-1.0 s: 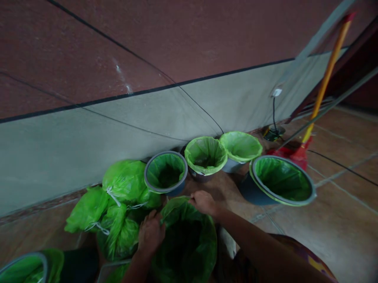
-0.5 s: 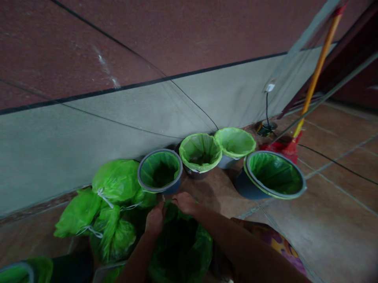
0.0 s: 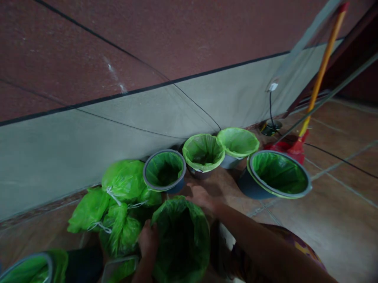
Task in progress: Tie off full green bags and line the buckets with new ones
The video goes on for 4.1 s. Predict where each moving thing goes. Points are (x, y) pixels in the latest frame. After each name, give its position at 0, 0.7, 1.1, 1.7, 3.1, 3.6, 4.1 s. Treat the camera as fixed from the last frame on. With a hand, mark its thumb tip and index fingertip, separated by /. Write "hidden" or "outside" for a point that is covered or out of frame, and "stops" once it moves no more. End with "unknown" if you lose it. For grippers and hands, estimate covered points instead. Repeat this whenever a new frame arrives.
dark bucket lined with a green bag: (181, 240) (182, 245) (180, 243) (180, 241) (180, 226) stops
left hand: (153, 223)/(153, 224) (159, 216)/(163, 220) (152, 219)/(157, 214) (160, 214)/(163, 218) (154, 225)/(155, 231) unknown
right hand: (187, 198)/(188, 185) (189, 207)/(188, 209) (182, 208)/(185, 210) (184, 208)/(180, 208) (192, 199)/(194, 192) (194, 179)/(194, 180) (179, 175)/(185, 176)

